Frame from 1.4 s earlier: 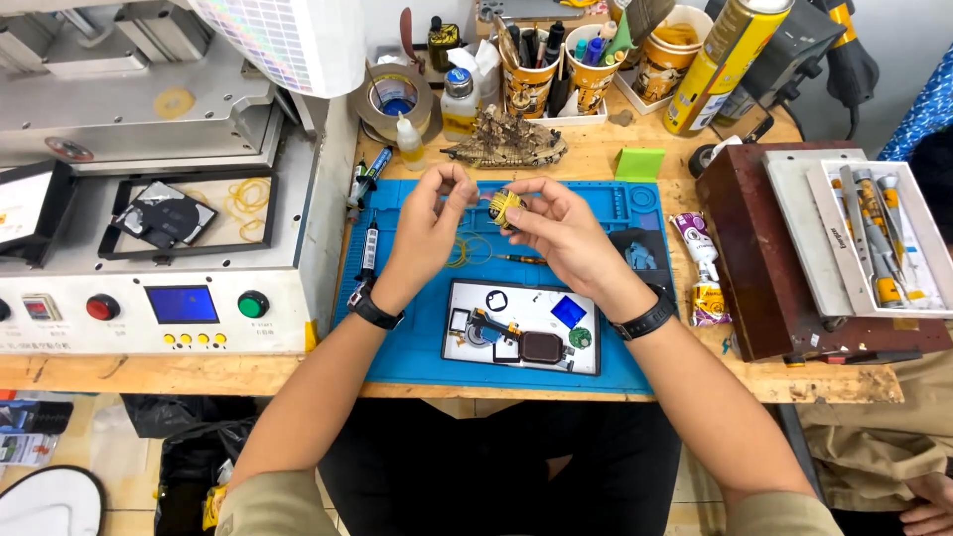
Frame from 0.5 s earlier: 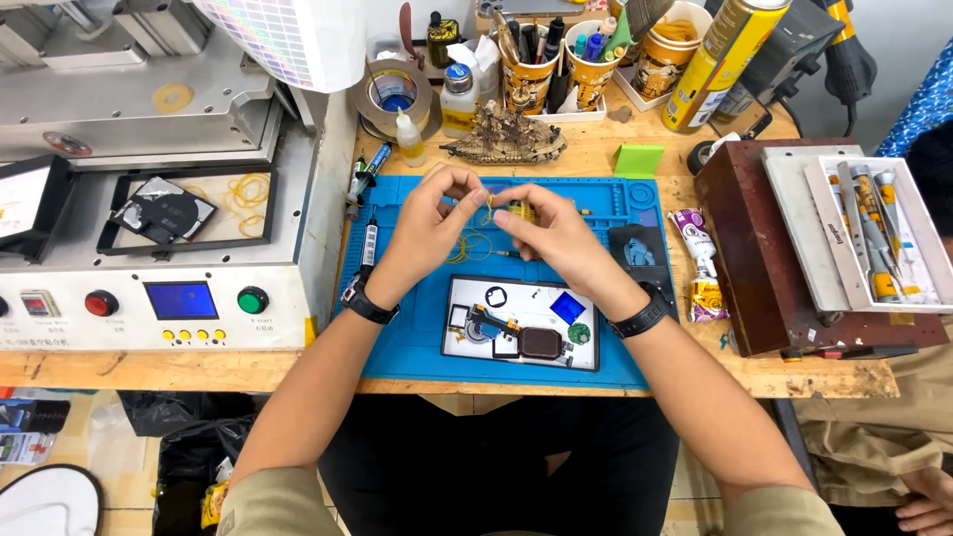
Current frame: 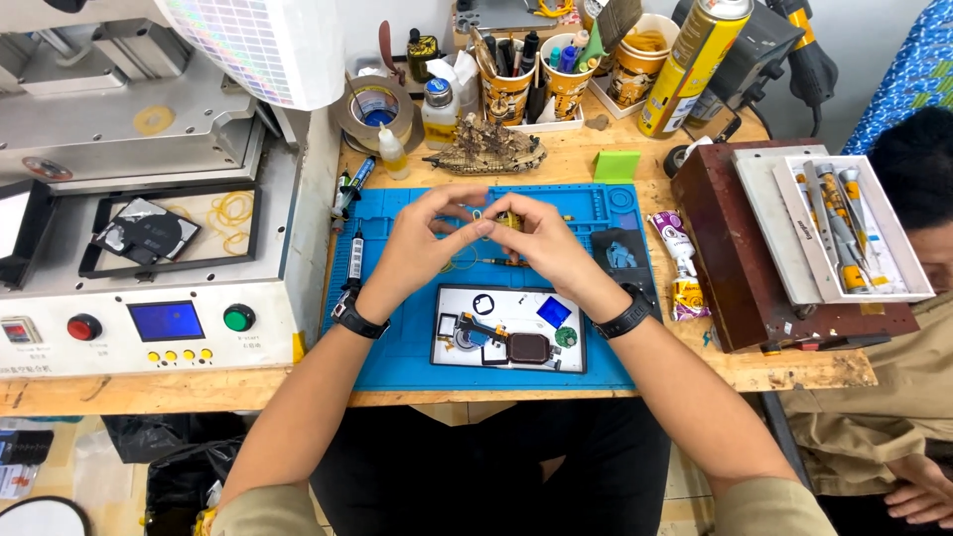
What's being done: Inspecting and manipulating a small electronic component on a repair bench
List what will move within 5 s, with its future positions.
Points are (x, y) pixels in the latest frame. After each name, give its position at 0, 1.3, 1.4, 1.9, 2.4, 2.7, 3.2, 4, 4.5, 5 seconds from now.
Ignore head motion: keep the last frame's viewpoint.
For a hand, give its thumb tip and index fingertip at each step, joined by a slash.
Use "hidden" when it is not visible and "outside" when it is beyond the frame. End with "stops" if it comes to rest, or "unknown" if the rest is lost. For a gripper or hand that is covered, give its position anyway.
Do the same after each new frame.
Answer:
small black smartwatch body wrapped in yellow bands: (509, 222) (511, 222) (512, 221) (521, 213) (516, 215) (516, 214) (504, 217) (487, 202) (488, 209) (490, 212)
yellow rubber band: (478, 216) (471, 213) (473, 216) (478, 214) (462, 222) (456, 240) (452, 253) hidden hidden hidden
left hand: (488, 222)/(481, 187) (460, 195)/(459, 204) (465, 198)/(461, 198) (480, 228)/(478, 208) (466, 208)/(467, 204) (460, 222)/(464, 222) (444, 235)/(433, 232) (475, 214)/(464, 209) (475, 213)/(473, 210) (469, 209)/(468, 211)
right hand: (483, 224)/(480, 221) (480, 225)/(480, 220) (481, 225)/(481, 221) (492, 211)/(491, 206) (490, 212)/(489, 207) (504, 198)/(499, 198) (516, 200)/(500, 189) (487, 219)/(492, 190) stops

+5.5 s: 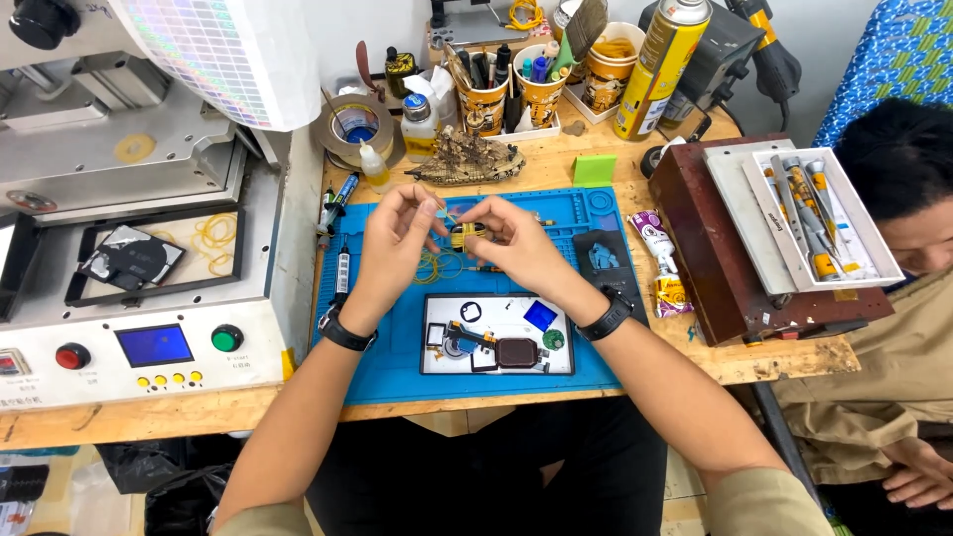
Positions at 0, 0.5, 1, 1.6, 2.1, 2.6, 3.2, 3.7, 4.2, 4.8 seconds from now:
small black smartwatch body wrapped in yellow bands: (465, 237) (464, 245) (463, 238) (458, 252) (479, 214) (467, 237) (482, 218) (475, 221) stops
yellow rubber band: (447, 217) (445, 227) (434, 218) (424, 228) (436, 213) (432, 230) (437, 262) hidden hidden hidden
left hand: (431, 203)/(434, 205) (436, 207)/(428, 194) (420, 200)/(410, 181) (410, 207)/(402, 181) (415, 201)/(401, 190) (427, 207)/(428, 191) (439, 240)/(435, 243) (429, 226)/(422, 242) (459, 224)/(442, 213) (457, 222)/(456, 218)
right hand: (468, 242)/(463, 219) (469, 247)/(454, 227) (470, 241)/(451, 222) (463, 255)/(447, 238) (483, 218)/(467, 198) (473, 238)/(454, 219) (487, 219)/(479, 200) (481, 222)/(474, 203) (478, 214)/(466, 202) (487, 205)/(467, 199)

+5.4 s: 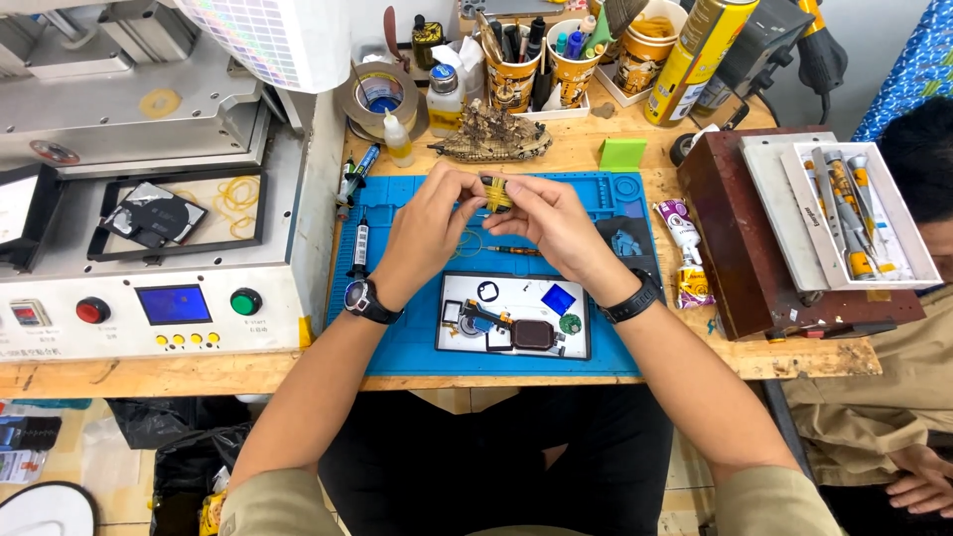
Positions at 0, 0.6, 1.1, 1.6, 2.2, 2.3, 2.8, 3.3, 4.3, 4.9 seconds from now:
yellow rubber band: hidden hidden hidden hidden (479, 186) (481, 187) (474, 184) (445, 231) hidden hidden
left hand: (481, 198)/(478, 197) (483, 198)/(482, 194) (481, 198)/(479, 201) (478, 196)/(477, 198) (460, 181)/(464, 185) (462, 184)/(465, 189) (448, 178)/(451, 182) (437, 212)/(442, 218) (492, 209)/(474, 198) (484, 204)/(481, 198)
right hand: (511, 184)/(488, 173) (490, 217)/(485, 180) (488, 214)/(484, 180) (488, 207)/(480, 185) (505, 189)/(485, 183) (505, 190)/(484, 187) (510, 185)/(495, 172) (504, 186)/(495, 167) (507, 183)/(493, 170) (489, 220)/(484, 176)

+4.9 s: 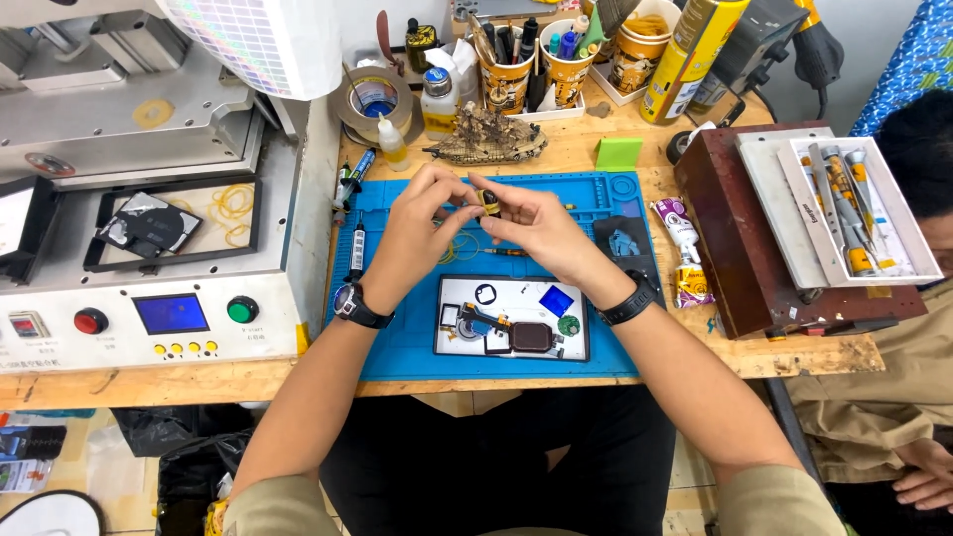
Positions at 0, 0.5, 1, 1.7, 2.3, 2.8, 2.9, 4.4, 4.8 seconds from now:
small black smartwatch body wrapped in yellow bands: (488, 201) (488, 199) (490, 200) (490, 200) (498, 188) (479, 213) (480, 212) (511, 189) (513, 190)
yellow rubber band: hidden hidden hidden hidden (486, 203) (459, 200) (458, 200) (457, 203) (458, 239)
left hand: (480, 207)/(477, 201) (476, 207)/(474, 203) (477, 207)/(475, 206) (472, 200)/(471, 202) (481, 205)/(485, 206) (456, 182)/(465, 187) (451, 180)/(456, 188) (454, 181)/(461, 189) (445, 215)/(449, 226)
right hand: (486, 223)/(479, 179) (483, 219)/(476, 177) (484, 216)/(477, 178) (495, 204)/(487, 187) (503, 191)/(495, 177) (488, 214)/(471, 198) (487, 212)/(469, 198) (519, 182)/(498, 167) (518, 176)/(503, 170)

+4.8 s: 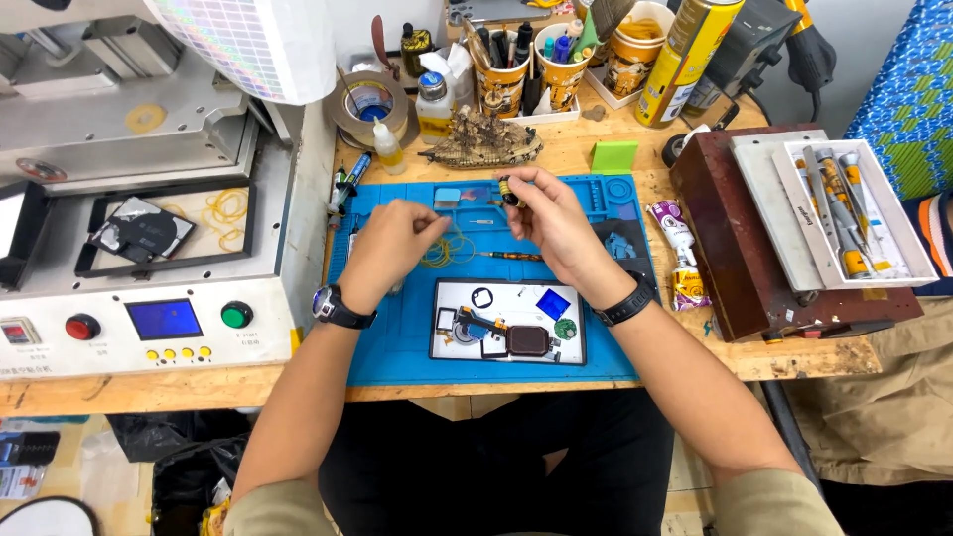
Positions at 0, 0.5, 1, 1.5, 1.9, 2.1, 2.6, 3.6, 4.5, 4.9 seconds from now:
small black smartwatch body wrapped in yellow bands: (509, 192) (512, 191) (499, 206) (485, 206) (489, 190) (490, 191) (493, 193) (503, 182) (534, 197) (530, 211)
left hand: (441, 217)/(445, 228) (429, 198)/(414, 215) (631, 504)/(617, 495) (645, 482)/(626, 476) (653, 427)/(580, 414) (568, 255)/(514, 268) (476, 196)/(469, 197) (477, 197)/(478, 202) (481, 203)/(474, 190) (476, 199)/(477, 189)
right hand: (514, 178)/(498, 172) (514, 179)/(502, 175) (489, 209)/(497, 194) (485, 227)/(485, 192) (493, 208)/(493, 173) (498, 205)/(502, 169) (488, 213)/(490, 182) (502, 195)/(503, 173) (502, 186)/(511, 191) (490, 198)/(483, 191)

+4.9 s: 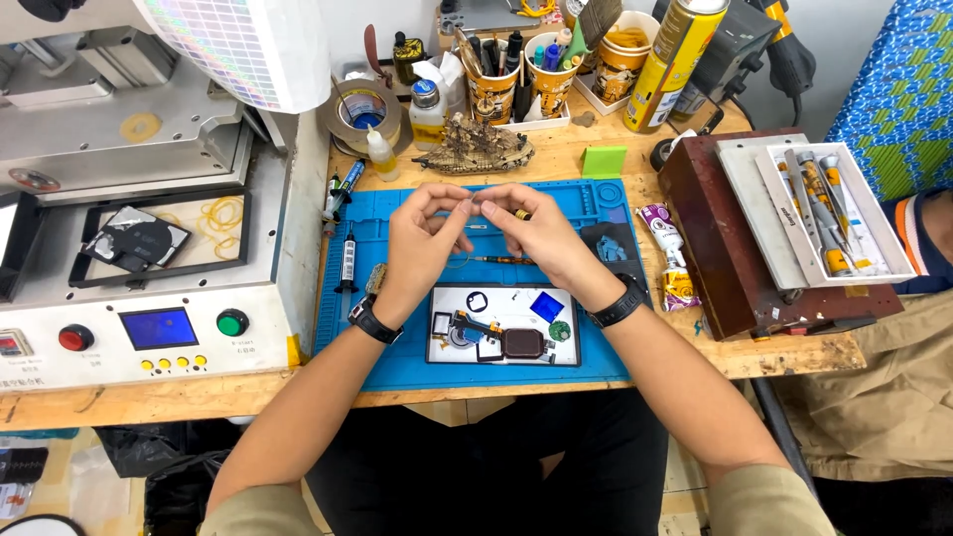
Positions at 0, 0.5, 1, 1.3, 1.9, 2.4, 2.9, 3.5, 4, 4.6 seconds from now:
small black smartwatch body wrapped in yellow bands: (521, 216) (518, 217) (522, 212) (524, 196) (497, 203) (488, 207) (478, 201) (474, 199) (478, 197) (487, 190)
yellow rubber band: (476, 207) (484, 218) (483, 211) (450, 216) hidden hidden hidden hidden hidden hidden
left hand: (469, 205)/(469, 195) (472, 211)/(478, 200) (474, 215)/(474, 207) (437, 208)/(440, 205) (419, 242)/(416, 235) (470, 209)/(456, 220) (478, 215)/(464, 208) (476, 215)/(463, 209) (471, 210)/(467, 206) (472, 208)/(470, 209)
right hand: (482, 204)/(475, 197) (485, 208)/(478, 198) (493, 201)/(487, 203) (506, 203)/(504, 184) (491, 210)/(495, 184) (488, 201)/(489, 184) (490, 196)/(485, 183) (489, 197)/(484, 185) (481, 206)/(474, 176) (497, 192)/(489, 172)

